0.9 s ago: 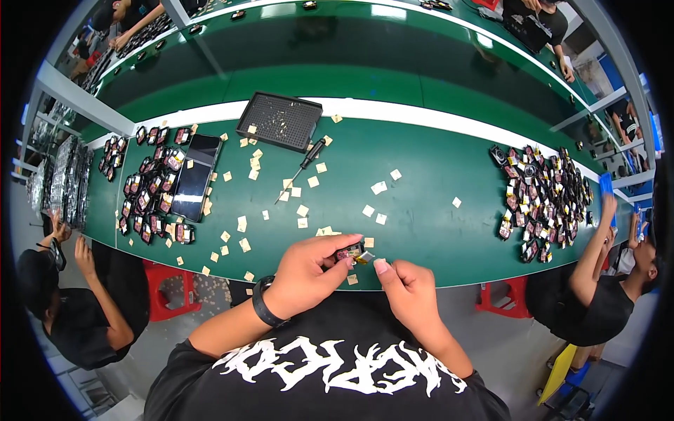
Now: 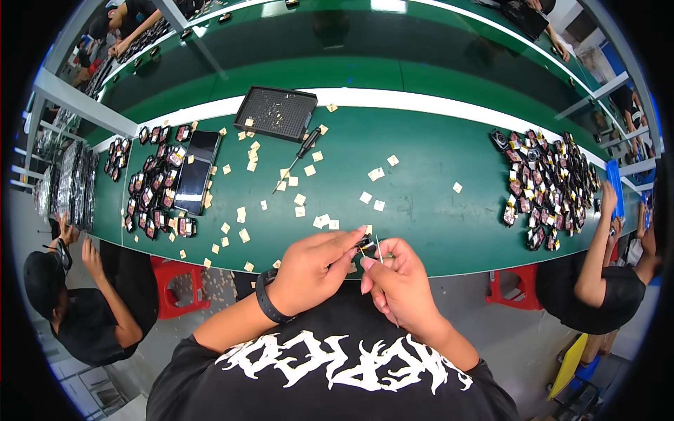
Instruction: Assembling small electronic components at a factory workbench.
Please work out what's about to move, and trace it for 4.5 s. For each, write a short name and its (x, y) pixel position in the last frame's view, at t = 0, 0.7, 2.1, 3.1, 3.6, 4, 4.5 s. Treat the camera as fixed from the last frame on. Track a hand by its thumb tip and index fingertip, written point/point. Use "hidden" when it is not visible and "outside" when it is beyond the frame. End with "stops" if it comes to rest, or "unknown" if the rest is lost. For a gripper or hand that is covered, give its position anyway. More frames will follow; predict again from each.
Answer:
small black electronic module with circuit board: (364, 245) (355, 242) (351, 245) (351, 249) (349, 253) (352, 251) (354, 261)
left hand: (349, 253)/(364, 228) (349, 251)/(358, 224) (346, 254)/(356, 232) (343, 255)/(351, 237) (347, 258)/(354, 243) (347, 258)/(357, 243) (345, 270)/(358, 250)
right hand: (365, 261)/(374, 258) (378, 262)/(388, 263) (368, 262)/(381, 264) (366, 262)/(372, 256) (365, 260)/(366, 253) stops

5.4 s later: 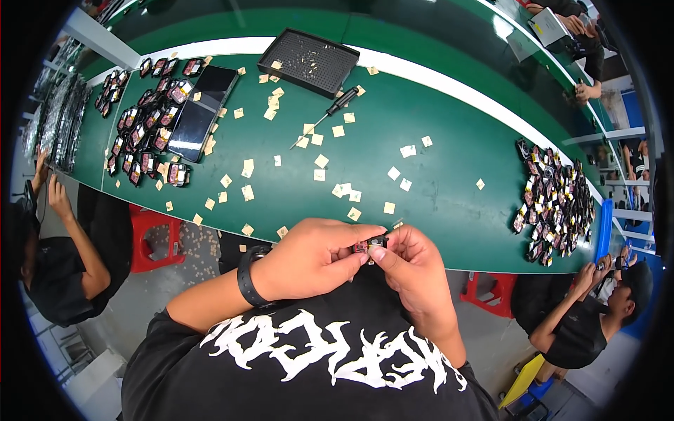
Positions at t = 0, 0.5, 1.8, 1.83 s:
small black electronic module with circuit board: (372, 247) (367, 268) (324, 235) (319, 232)
thin metal tweezers: (396, 228) hidden (487, 220) (498, 219)
left hand: (359, 256)/(382, 233) (350, 277)/(383, 245) (317, 248)/(338, 223) (314, 242)/(332, 220)
right hand: (377, 248)/(383, 248) (384, 274)/(387, 266) (483, 232)/(491, 231) (496, 226)/(504, 225)

